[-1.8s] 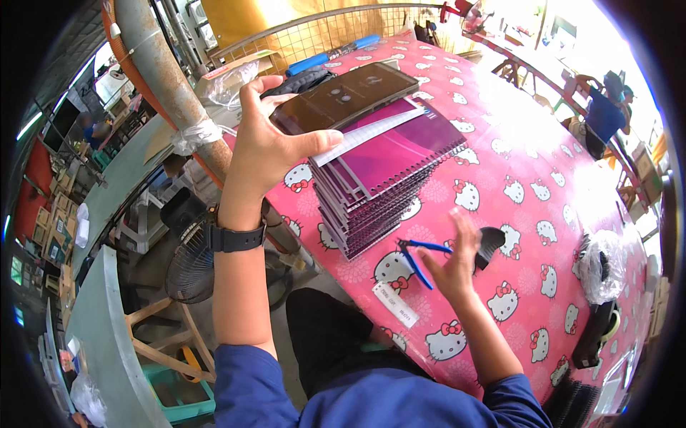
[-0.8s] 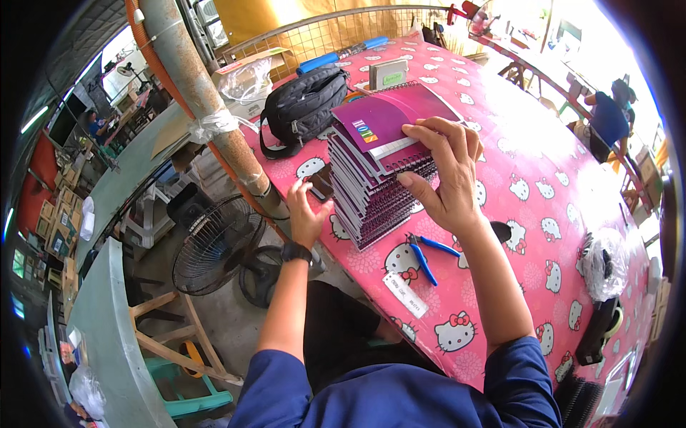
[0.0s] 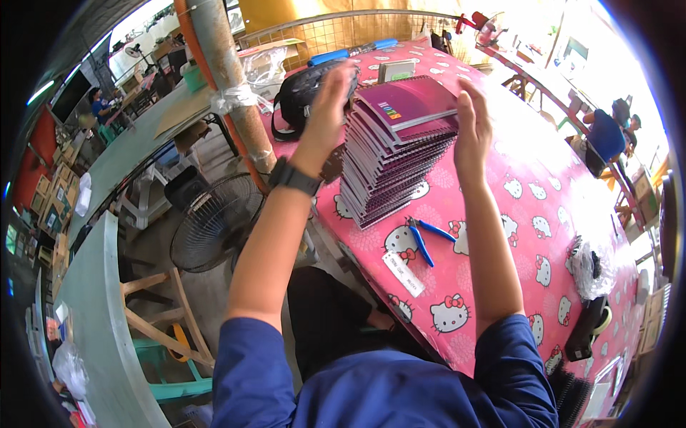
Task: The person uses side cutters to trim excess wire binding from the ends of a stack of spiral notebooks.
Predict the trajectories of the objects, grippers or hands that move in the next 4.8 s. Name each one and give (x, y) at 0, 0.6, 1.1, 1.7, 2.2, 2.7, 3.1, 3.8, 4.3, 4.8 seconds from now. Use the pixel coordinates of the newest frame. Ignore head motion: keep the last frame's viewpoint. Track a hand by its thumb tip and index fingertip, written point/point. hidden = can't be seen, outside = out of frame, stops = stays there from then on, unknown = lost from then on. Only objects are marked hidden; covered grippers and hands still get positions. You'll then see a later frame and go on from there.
blue-handled side cutters: (423, 233) (423, 233) (423, 233) (424, 234) (408, 175) (401, 186) (394, 180) (396, 181) (395, 194) (392, 187)
left hand: (338, 74)/(347, 68) (329, 68)/(353, 70) (383, 105)/(343, 44) (427, 139)/(412, 63) (418, 135)/(407, 60) (419, 130)/(397, 57) (419, 128)/(399, 53) (422, 127)/(399, 55) (425, 129)/(404, 53) (428, 129)/(403, 55)
right hand: (455, 94)/(458, 85) (450, 87)/(447, 86) (438, 122)/(443, 104) (423, 247)/(433, 222) (400, 203)/(417, 161) (410, 194)/(387, 180) (388, 207)/(405, 163) (391, 208)/(407, 165) (397, 214)/(386, 191) (392, 210)/(405, 172)

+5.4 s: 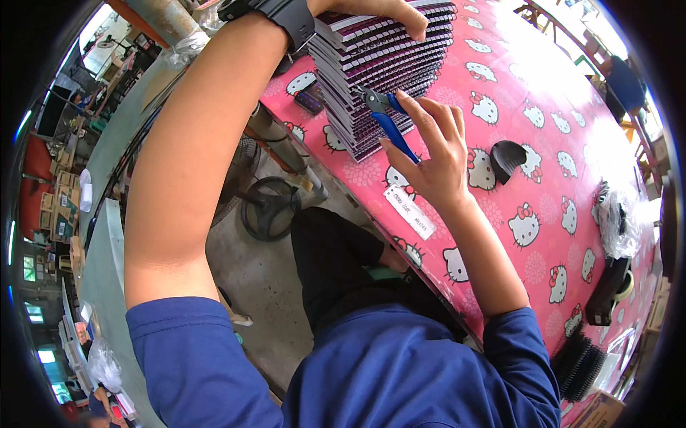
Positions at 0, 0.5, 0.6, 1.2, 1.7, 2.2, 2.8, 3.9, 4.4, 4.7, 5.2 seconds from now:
blue-handled side cutters: (386, 111) (386, 125) (385, 126) (383, 125) (382, 131) (382, 134) (381, 139) (382, 146) stops
right hand: (392, 143)/(402, 92) (391, 144)/(380, 116) (386, 152)/(373, 124) (383, 156)/(390, 112) (384, 159)/(391, 114) (385, 160)/(391, 118) (386, 167)/(394, 123) (383, 171)/(389, 133) (387, 169)/(386, 139) (385, 171)/(389, 132) (382, 171)/(389, 138)

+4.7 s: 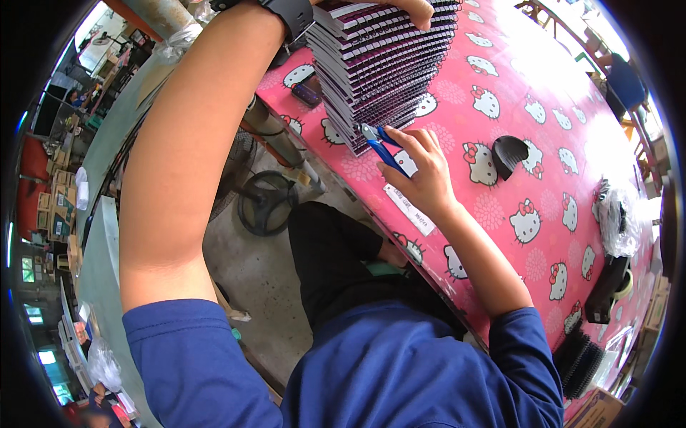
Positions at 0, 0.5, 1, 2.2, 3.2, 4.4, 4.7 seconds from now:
blue-handled side cutters: (382, 141) (382, 144) (382, 147) (384, 154) (377, 155) (374, 157) (382, 163)
right hand: (385, 165)/(390, 125) (383, 166)/(390, 132) (386, 167)/(390, 136) (385, 178)/(389, 142) (383, 177)/(384, 142) (384, 180)/(382, 144) (379, 169)/(380, 169)

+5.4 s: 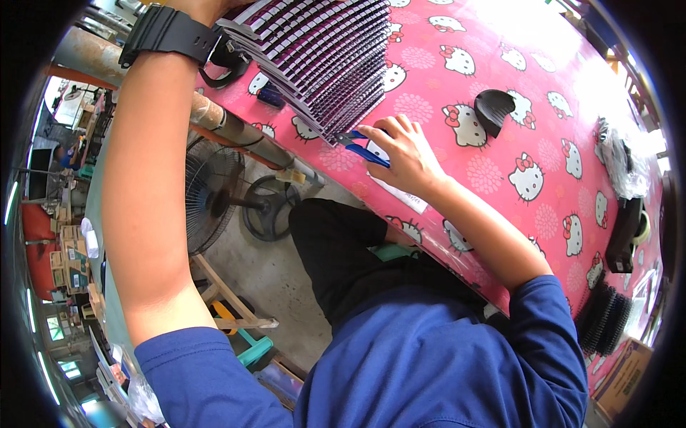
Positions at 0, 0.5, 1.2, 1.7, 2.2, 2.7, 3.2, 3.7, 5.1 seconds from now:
blue-handled side cutters: (357, 144) (364, 149) (386, 154) (383, 156) (384, 153) (386, 157) (366, 152) (355, 150) (351, 151)
right hand: (373, 164)/(362, 131) (374, 164)/(371, 143) (396, 174)/(396, 135) (394, 176)/(395, 134) (396, 173)/(396, 134) (397, 175)/(397, 139) (373, 171)/(369, 140) (363, 165)/(355, 135) (357, 166)/(356, 141)

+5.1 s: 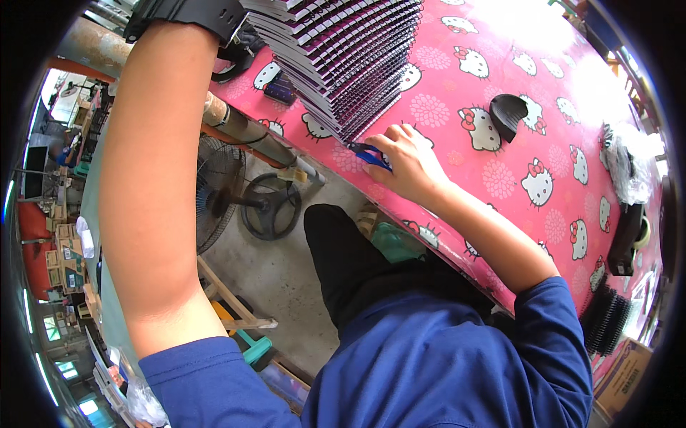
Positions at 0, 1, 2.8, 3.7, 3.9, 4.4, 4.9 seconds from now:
stack of purple spiral notebooks: (345, 51) (345, 51) (327, 39) (374, 4) outside outside outside
blue-handled side cutters: (367, 152) (394, 149) (394, 160) (399, 162) (396, 164) (396, 163) (422, 176)
left hand: outside outside (299, 91)/(298, 76) (385, 104)/(317, 65) (407, 63)/(347, 27) (417, 34)/(363, 7) (424, 37)/(371, 5)
right hand: (371, 167)/(370, 141) (377, 148)/(380, 156) (392, 96)/(380, 100) (404, 195)/(402, 149) (405, 197)/(400, 150) (407, 197)/(401, 152) (449, 206)/(440, 172)

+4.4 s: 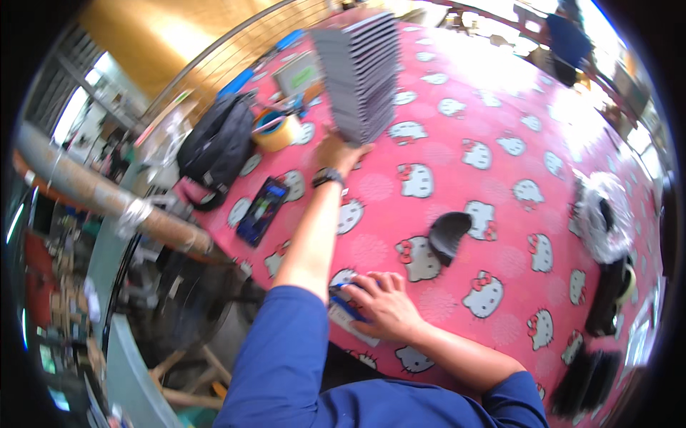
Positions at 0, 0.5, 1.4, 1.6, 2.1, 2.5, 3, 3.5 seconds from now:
blue-handled side cutters: (344, 296) (370, 304) (493, 325) (493, 329) (494, 332) (497, 329) (489, 320) (493, 336)
left hand: (374, 147)/(323, 123) (379, 150)/(330, 122) (361, 234)/(363, 207) (363, 235)/(368, 212) (364, 235)/(369, 215) (355, 227)/(361, 209) (340, 227)/(341, 209) (270, 249)/(247, 238)
right hand: (356, 322)/(349, 286) (397, 325)/(386, 299) (488, 343)/(507, 320) (491, 344)/(509, 322) (490, 346)/(509, 325) (485, 337)/(513, 322) (478, 331)/(505, 320) (479, 345)/(508, 334)

